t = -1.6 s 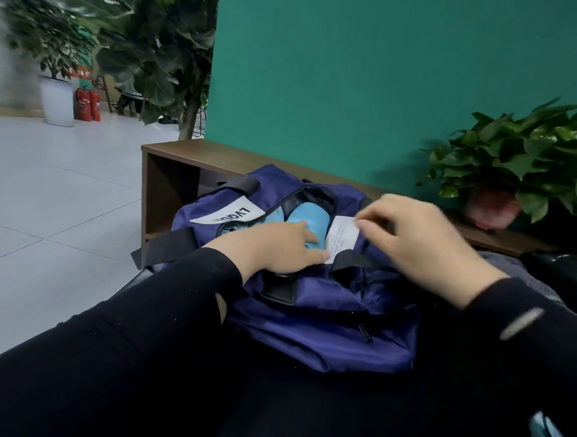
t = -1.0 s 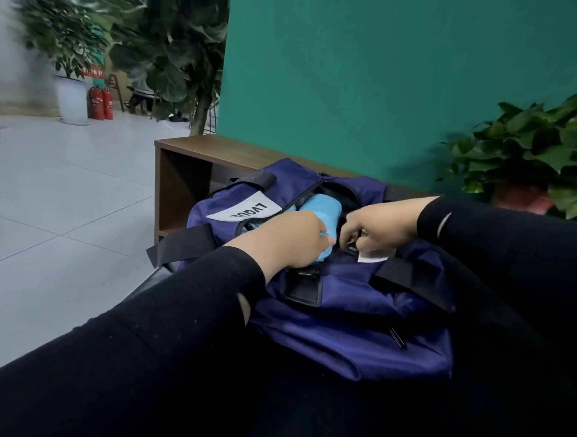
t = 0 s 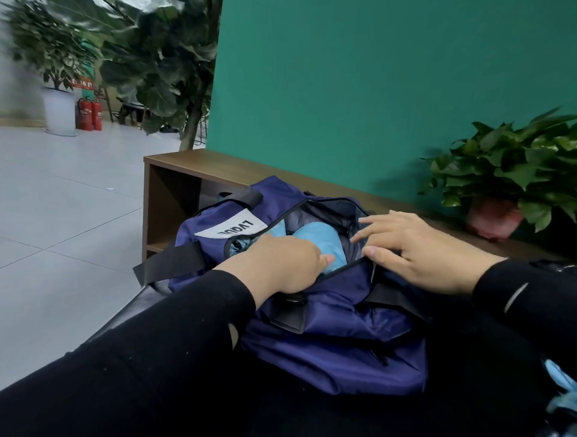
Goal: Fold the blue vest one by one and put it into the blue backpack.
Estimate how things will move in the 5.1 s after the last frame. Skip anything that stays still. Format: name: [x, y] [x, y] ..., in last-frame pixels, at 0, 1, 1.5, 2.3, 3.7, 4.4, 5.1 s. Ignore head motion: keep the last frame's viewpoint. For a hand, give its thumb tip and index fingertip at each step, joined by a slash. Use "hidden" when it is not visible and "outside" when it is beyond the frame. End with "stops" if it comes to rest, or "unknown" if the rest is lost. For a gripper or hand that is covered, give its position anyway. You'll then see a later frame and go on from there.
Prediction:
dark blue backpack: [305, 293] [300, 240] stops
left hand: [323, 254]/[320, 257] outside outside outside [390, 322]/[380, 293] [345, 312]/[340, 279] outside
right hand: [364, 248]/[354, 256] outside outside outside unknown

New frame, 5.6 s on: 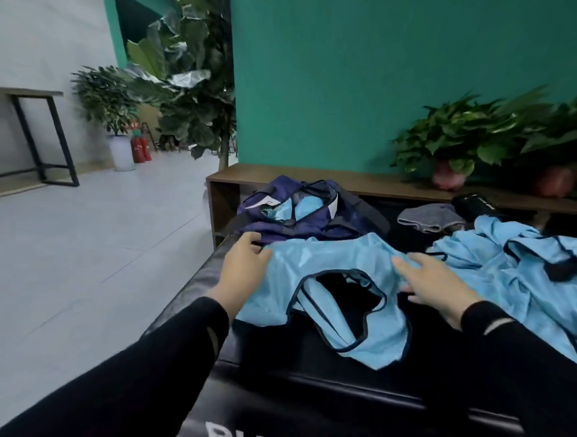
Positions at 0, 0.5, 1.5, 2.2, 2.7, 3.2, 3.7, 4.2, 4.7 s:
light blue vest with black trim: [329, 279] [339, 285] [357, 275] [357, 256] [344, 220] [333, 252] [345, 225] [351, 238] [336, 237]
left hand: [271, 249]/[262, 238] [296, 313]/[267, 280] [273, 172]/[274, 153] [251, 54]/[258, 65] [303, 119]/[290, 102] [319, 306]/[307, 292] [315, 164]/[313, 161] [341, 279]/[347, 284] [273, 239]/[282, 240]
right hand: [385, 251]/[400, 255] [376, 334]/[407, 335] [493, 194]/[490, 204] outside/[568, 72] [394, 125]/[403, 125] [358, 299]/[361, 292] [382, 264]/[374, 266] [380, 265]/[387, 268] [378, 274]/[382, 279]

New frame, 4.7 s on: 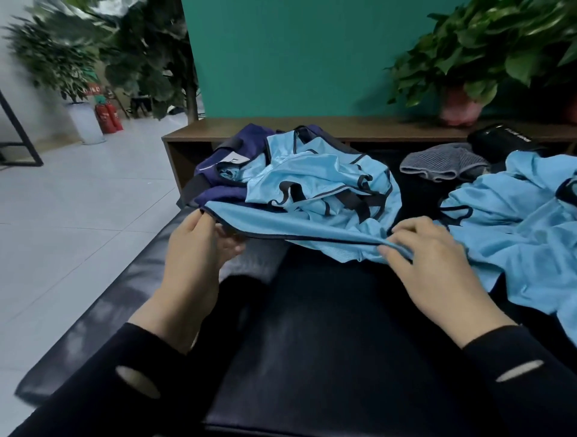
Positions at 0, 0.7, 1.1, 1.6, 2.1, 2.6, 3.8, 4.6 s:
light blue vest with black trim: [316, 198] [309, 208] [308, 242] [304, 247] [330, 236] [319, 236] [293, 232] [310, 235]
left hand: [222, 211]/[236, 210] [210, 209]/[219, 212] [188, 281]/[194, 256] [192, 259]/[204, 265] [330, 206]/[328, 187] [244, 208]/[253, 188] [200, 209]/[220, 197] [225, 193]/[245, 197]
right hand: [379, 247]/[385, 252] [411, 255]/[386, 246] [403, 351]/[382, 345] [379, 294]/[384, 315] [364, 257]/[356, 265] [365, 244]/[358, 246] [337, 204]/[336, 210] [398, 209]/[390, 213]

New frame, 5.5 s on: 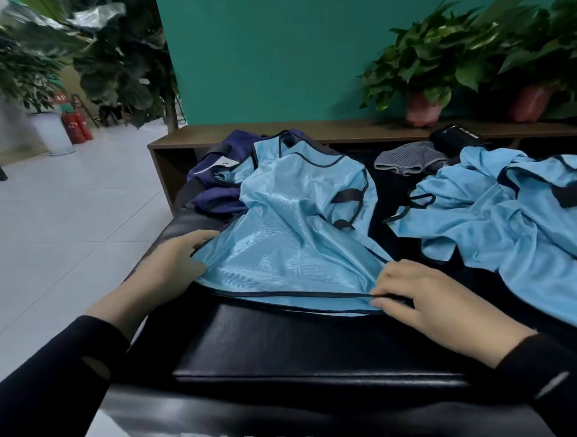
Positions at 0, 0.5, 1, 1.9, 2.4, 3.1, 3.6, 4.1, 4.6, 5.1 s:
light blue vest with black trim: [298, 230] [300, 223] [303, 214] [395, 10] [364, 223] [365, 223] [300, 150] outside [300, 235] [299, 227]
left hand: [200, 265]/[222, 234] [219, 285]/[222, 283] [185, 270]/[196, 262] unknown
right hand: [371, 303]/[368, 307] [387, 278]/[382, 278] [424, 249]/[417, 245] unknown

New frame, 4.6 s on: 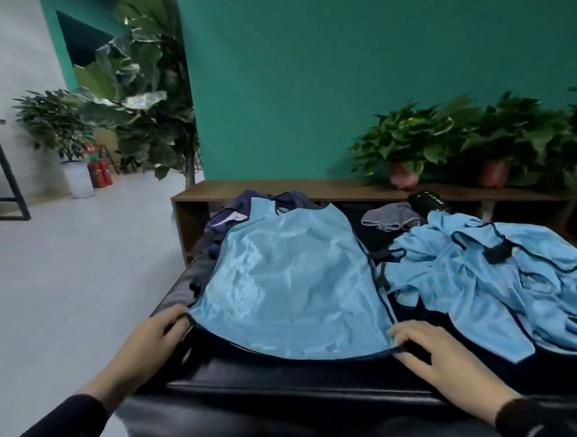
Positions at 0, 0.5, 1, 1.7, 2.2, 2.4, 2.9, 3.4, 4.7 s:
light blue vest with black trim: [293, 279] [293, 273] [303, 328] [314, 273] [316, 281] [312, 278] [307, 237] [314, 271] [303, 300]
left hand: [189, 324]/[200, 321] [185, 325]/[193, 326] [172, 291]/[185, 296] [308, 273]/[307, 279] [242, 316]/[244, 308] [224, 306]/[230, 301] [188, 188]/[198, 188] [210, 191]/[216, 194] [220, 349]/[225, 330]
right hand: [394, 359]/[390, 347] [409, 337]/[397, 331] [413, 301]/[414, 317] [321, 270]/[321, 277] [364, 339]/[357, 321] [382, 333]/[371, 323] [415, 171]/[405, 172] [411, 183]/[407, 180] [388, 346]/[380, 328]

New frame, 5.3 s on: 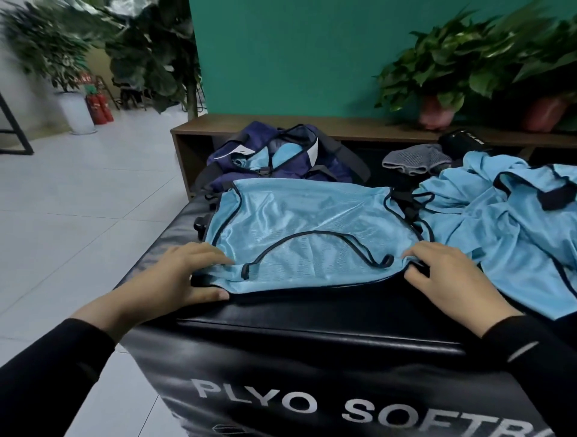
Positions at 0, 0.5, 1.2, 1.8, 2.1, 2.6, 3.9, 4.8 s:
light blue vest with black trim: [314, 234] [311, 228] [314, 238] [307, 238] [307, 238] [307, 238] [309, 233] [335, 227]
left hand: [229, 295]/[233, 270] [207, 262]/[223, 242] [219, 202]/[221, 187] [308, 240]/[308, 223] [278, 234]/[276, 213] [245, 218]/[243, 220] [197, 252]/[215, 220] [237, 217]/[250, 185]
right hand: [406, 267]/[404, 267] [411, 268]/[403, 262] [379, 211]/[377, 213] [315, 237]/[320, 219] [339, 229]/[355, 211] [317, 236]/[322, 235] [225, 268]/[239, 278] [312, 245]/[320, 241]

